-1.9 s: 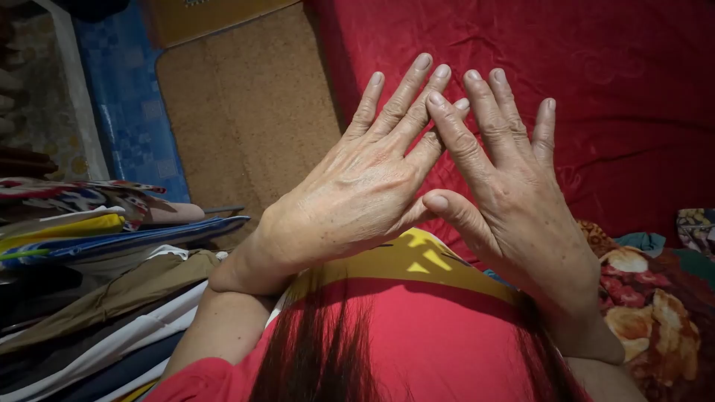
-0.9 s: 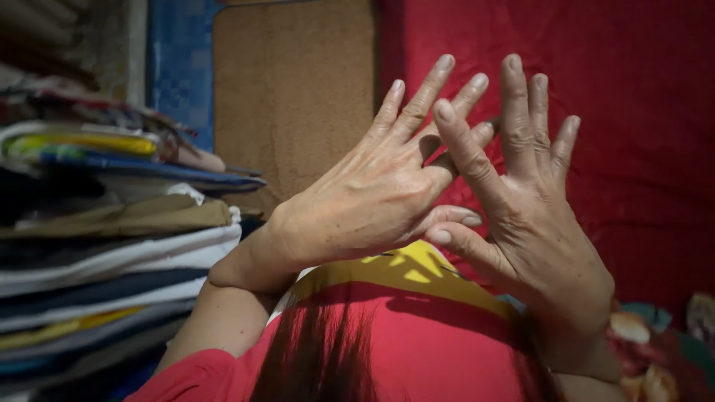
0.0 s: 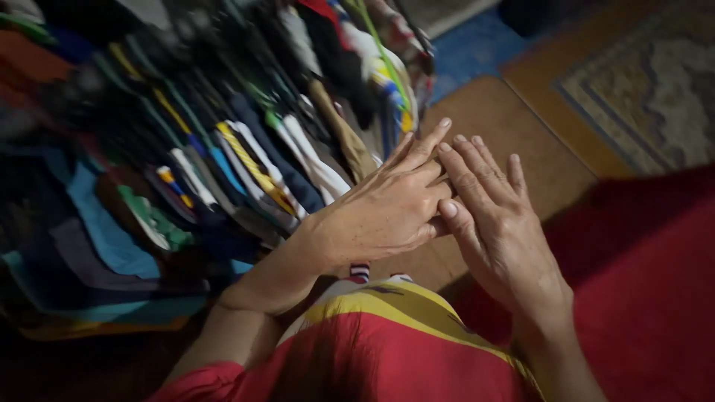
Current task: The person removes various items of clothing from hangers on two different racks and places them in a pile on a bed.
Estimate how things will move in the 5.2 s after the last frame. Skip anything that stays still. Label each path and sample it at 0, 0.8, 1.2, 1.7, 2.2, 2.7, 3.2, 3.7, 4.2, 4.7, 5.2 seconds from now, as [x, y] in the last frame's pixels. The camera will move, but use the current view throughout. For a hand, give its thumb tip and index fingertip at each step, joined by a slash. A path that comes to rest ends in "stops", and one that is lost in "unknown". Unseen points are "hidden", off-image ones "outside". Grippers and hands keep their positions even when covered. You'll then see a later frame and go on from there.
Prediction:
pink towel and patterned scarf on black hanger: [409, 50] [388, 44] [391, 74] [406, 109] [425, 164] [495, 216] outside [714, 282] [674, 284] stops
blue striped towel and white-yellow garments on green hanger: [388, 87] [392, 122] [376, 135] [321, 127] stops
left hand: [446, 227]/[448, 190] [385, 103]/[367, 57] [372, 102]/[346, 55] [399, 151]/[376, 97] [434, 223]/[447, 162] [562, 259]/[579, 241] outside outside [582, 339]/[597, 292] [405, 236]/[391, 177] [274, 164]/[232, 124]
right hand: [442, 202]/[444, 147] [386, 56]/[401, 33] [400, 51]/[404, 54] [424, 93]/[426, 99] [462, 178]/[470, 179] [532, 275]/[543, 263] outside [706, 340]/[714, 341] [533, 301]/[530, 288] [380, 193]/[373, 167] [307, 115]/[310, 95]

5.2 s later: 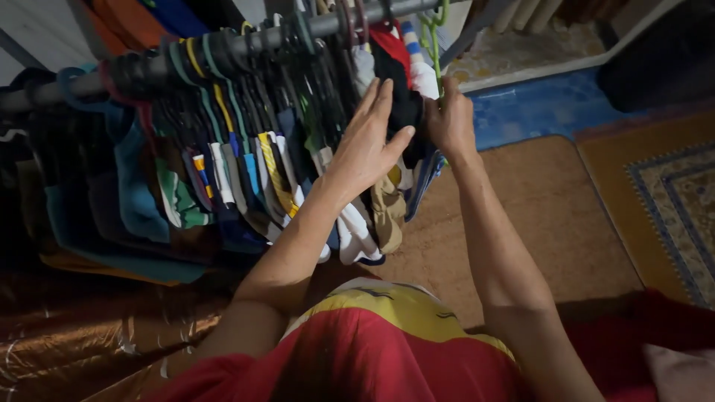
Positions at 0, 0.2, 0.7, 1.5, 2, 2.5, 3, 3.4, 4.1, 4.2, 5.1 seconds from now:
blue striped towel and white-yellow garments on green hanger: [428, 112] [432, 113] [460, 169] [697, 311] outside outside stops
bunch of small red, black and white garments on hangers: [391, 73] [391, 73] [391, 73] [391, 73] [391, 73] [391, 73] [391, 73] [391, 73] [441, 126] [443, 123] [498, 119]
khaki and white garments on hangers: [387, 207] [387, 207] [387, 207] [387, 207] [387, 207] [387, 207] [387, 207] [387, 207] [387, 207] [387, 207] [449, 214]
left hand: [409, 130]/[385, 80] [418, 123]/[398, 72] [494, 152]/[485, 103] outside outside outside [608, 363]/[676, 354] [490, 267]/[533, 228] [423, 187]/[410, 131] [413, 187]/[406, 131] [461, 171]/[462, 119]
right hand: [430, 99]/[440, 81] [438, 90]/[439, 87] [484, 169]/[485, 164] [688, 377]/[696, 360] outside outside [620, 378]/[622, 359] [497, 263]/[498, 248] [429, 137]/[468, 99] [447, 124]/[472, 94] [455, 142]/[528, 84]

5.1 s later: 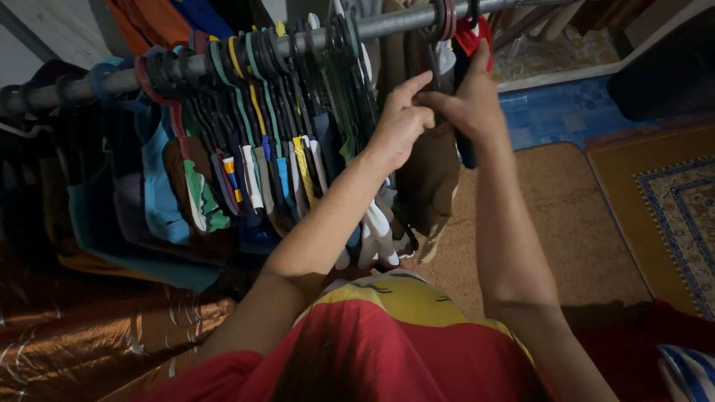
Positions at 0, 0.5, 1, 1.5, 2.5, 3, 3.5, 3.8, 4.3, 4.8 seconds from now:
bunch of small red, black and white garments on hangers: [460, 67] [452, 63] [462, 94] [453, 113] [453, 123] [452, 128] [448, 120] [445, 115] [438, 118] [442, 125]
khaki and white garments on hangers: [428, 173] [425, 171] [428, 179] [414, 184] [411, 182] [412, 186] [384, 178] stops
left hand: [430, 121]/[432, 75] [430, 100]/[432, 48] [460, 36]/[443, 6] [435, 48]/[438, 7] [435, 42]/[449, 41] [429, 92]/[420, 85] [437, 78]/[439, 69] [426, 72]/[431, 72] [415, 67]/[413, 79] [459, 30]/[452, 12]
right hand: [425, 95]/[488, 34] [432, 86]/[465, 58] [447, 69]/[457, 56] [451, 65]/[458, 59] [437, 75]/[460, 54] [444, 59]/[464, 54] [448, 59]/[464, 45] [443, 63]/[461, 48] [442, 78]/[460, 41] [436, 72]/[458, 42]

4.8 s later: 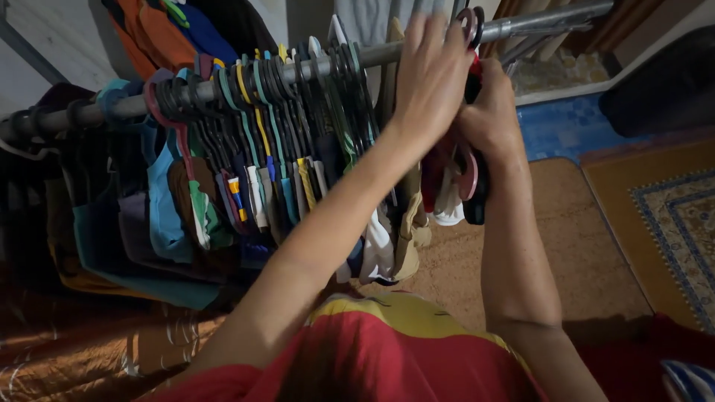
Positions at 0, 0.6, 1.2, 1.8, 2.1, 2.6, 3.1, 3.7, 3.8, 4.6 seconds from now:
bunch of small red, black and white garments on hangers: [456, 151] [447, 151] [453, 172] [587, 285] outside outside outside stops
khaki and white garments on hangers: [411, 218] [411, 218] [411, 218] [411, 218] [411, 218] [411, 218] [411, 218] [411, 218] [411, 218] [405, 243]
left hand: [468, 56]/[461, 40] [465, 31]/[461, 28] [509, 115]/[507, 85] [619, 267]/[637, 242] outside outside [607, 381]/[649, 358] [414, 223]/[427, 203] [368, 184]/[366, 158] [399, 154]/[399, 137]
right hand: [445, 96]/[466, 67] [459, 86]/[459, 66] [455, 165]/[499, 107] [561, 286]/[635, 270] outside outside [633, 369]/[648, 341] [434, 200]/[439, 169] [395, 160]/[411, 128] [427, 155]/[433, 147]

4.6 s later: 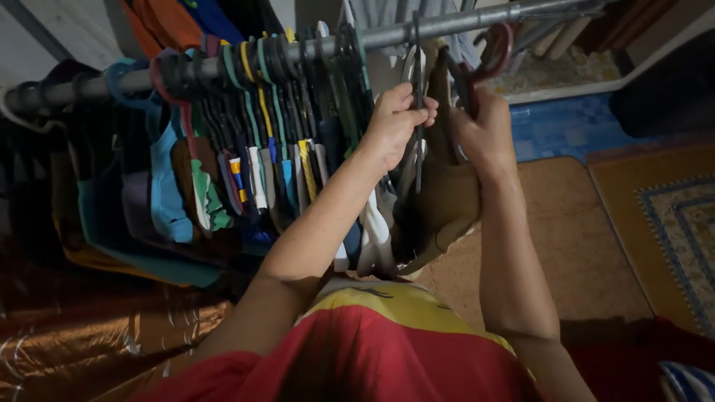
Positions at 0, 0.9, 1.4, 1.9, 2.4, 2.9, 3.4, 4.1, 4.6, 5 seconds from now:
khaki and white garments on hangers: [436, 184] [437, 212] [447, 202] [565, 256] outside outside stops
dark garments on teal hanger: [383, 201] [383, 201] [383, 201] [383, 201] [383, 201] [383, 201] [383, 201] [383, 201] [441, 208] [496, 201]
bunch of white, green and gray shirts on hangers: [374, 229] [374, 229] [374, 229] [374, 229] [374, 229] [374, 229] [374, 229] [374, 229] [413, 216] [454, 223]
left hand: [424, 111]/[426, 93] [421, 146]/[426, 116] [484, 193]/[499, 170] [702, 329]/outside outside outside [561, 369]/[641, 366] [376, 198]/[371, 152] [428, 110]/[417, 88] [487, 124]/[467, 84]
right hand: [456, 108]/[462, 100] [436, 116]/[444, 115] [491, 202]/[513, 170] [650, 316]/[663, 311] outside outside [585, 376]/[586, 356] [392, 162]/[403, 135] [425, 120]/[425, 108] [496, 112]/[496, 113]

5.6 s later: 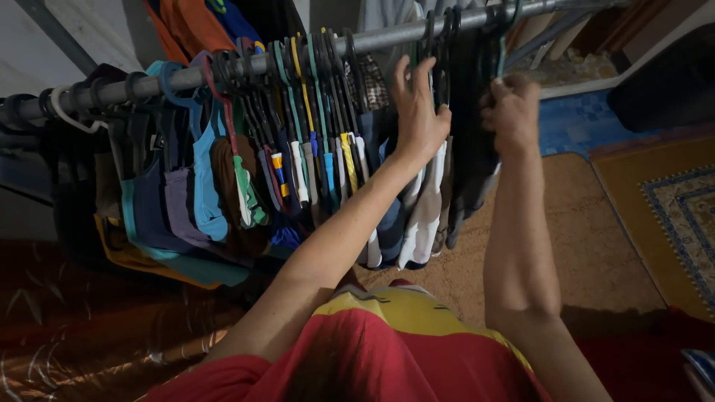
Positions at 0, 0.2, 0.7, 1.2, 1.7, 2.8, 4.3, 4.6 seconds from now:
dark garments on teal hanger: [474, 156] [478, 165] [468, 209] [600, 251] outside outside hidden hidden
bunch of white, green and gray shirts on hangers: [426, 195] [420, 208] [374, 192] stops
left hand: [440, 105]/[433, 62] [455, 115]/[457, 88] [527, 166]/[518, 144] [683, 311]/[710, 275] outside [603, 334]/[618, 298] [360, 166]/[337, 139] [366, 151]/[342, 126]
right hand: [496, 79]/[488, 82] [504, 88]/[497, 96] [500, 200]/[517, 186] [637, 303]/[646, 292] outside [552, 313]/[560, 305] [344, 146]/[332, 111] [346, 137]/[335, 104]

